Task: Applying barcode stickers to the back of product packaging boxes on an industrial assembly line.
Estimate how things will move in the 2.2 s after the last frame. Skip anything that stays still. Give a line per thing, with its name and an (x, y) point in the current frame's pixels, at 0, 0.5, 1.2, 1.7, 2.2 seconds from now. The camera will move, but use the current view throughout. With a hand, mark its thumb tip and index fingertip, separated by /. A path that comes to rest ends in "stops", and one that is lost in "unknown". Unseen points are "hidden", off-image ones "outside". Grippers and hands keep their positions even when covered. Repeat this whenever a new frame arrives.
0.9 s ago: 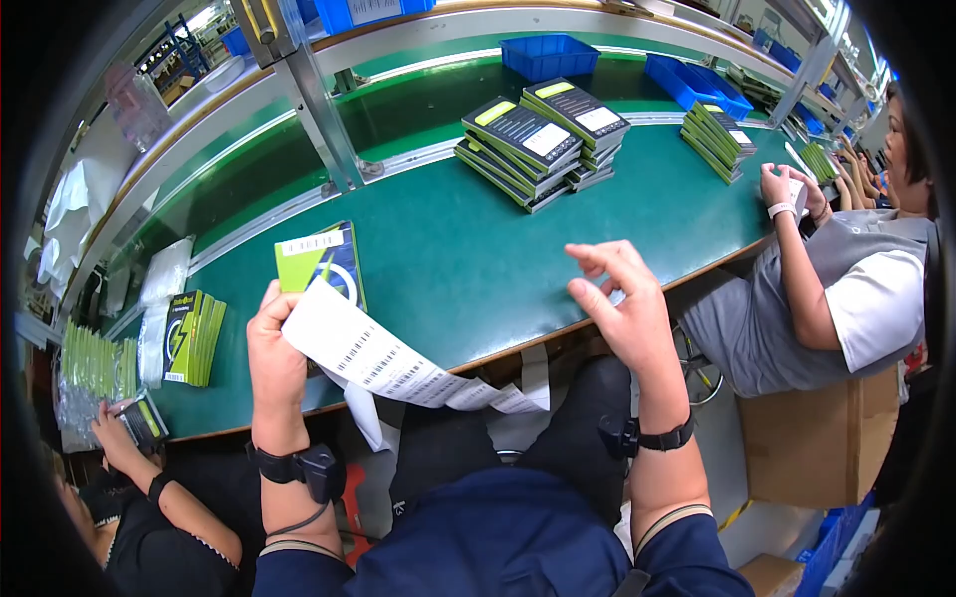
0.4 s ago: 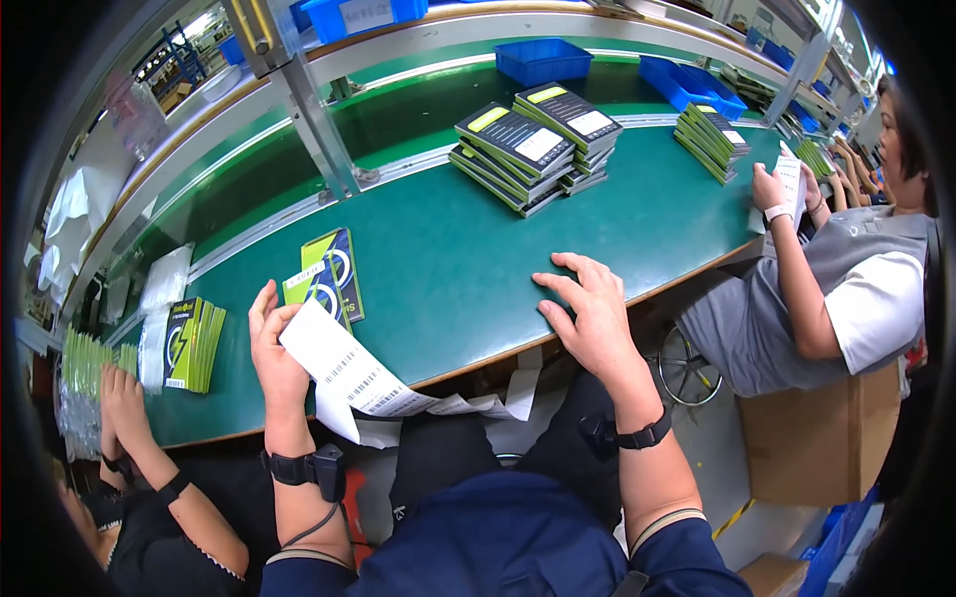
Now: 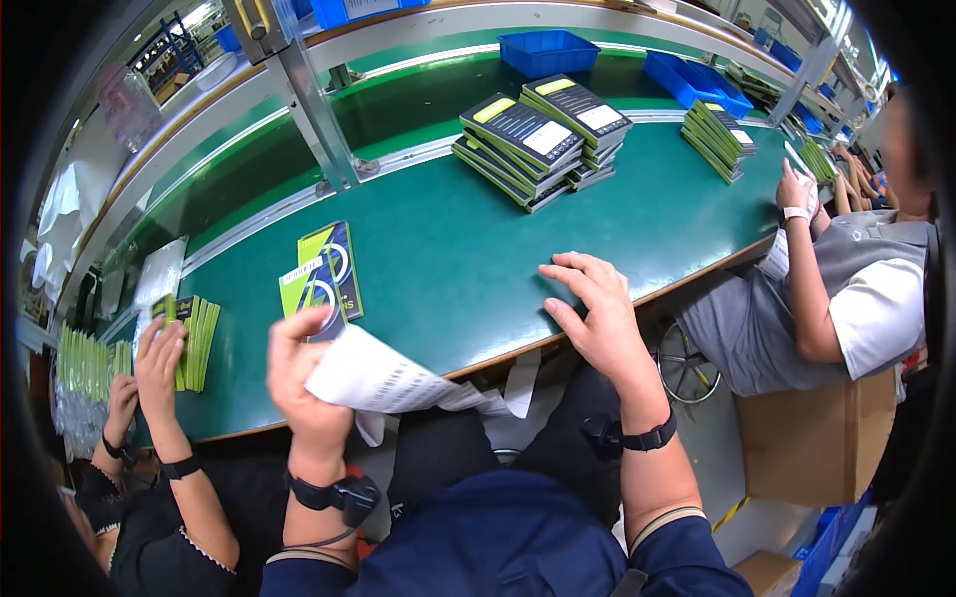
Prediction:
white barcode sticker strip: (381, 381) (512, 317) (532, 280) (509, 370) (484, 416)
stack of black and green boxes: (517, 151) (517, 151) (511, 150) (504, 221) (501, 261)
left hand: (354, 352)/(345, 348) (496, 280)/(504, 274) (517, 230)/(521, 228) (509, 353)/(519, 344) (488, 410)/(489, 397)
right hand: (550, 305)/(548, 270) (563, 229)/(567, 195) (553, 219)/(562, 177) (561, 312)/(562, 265) (572, 358)/(572, 314)

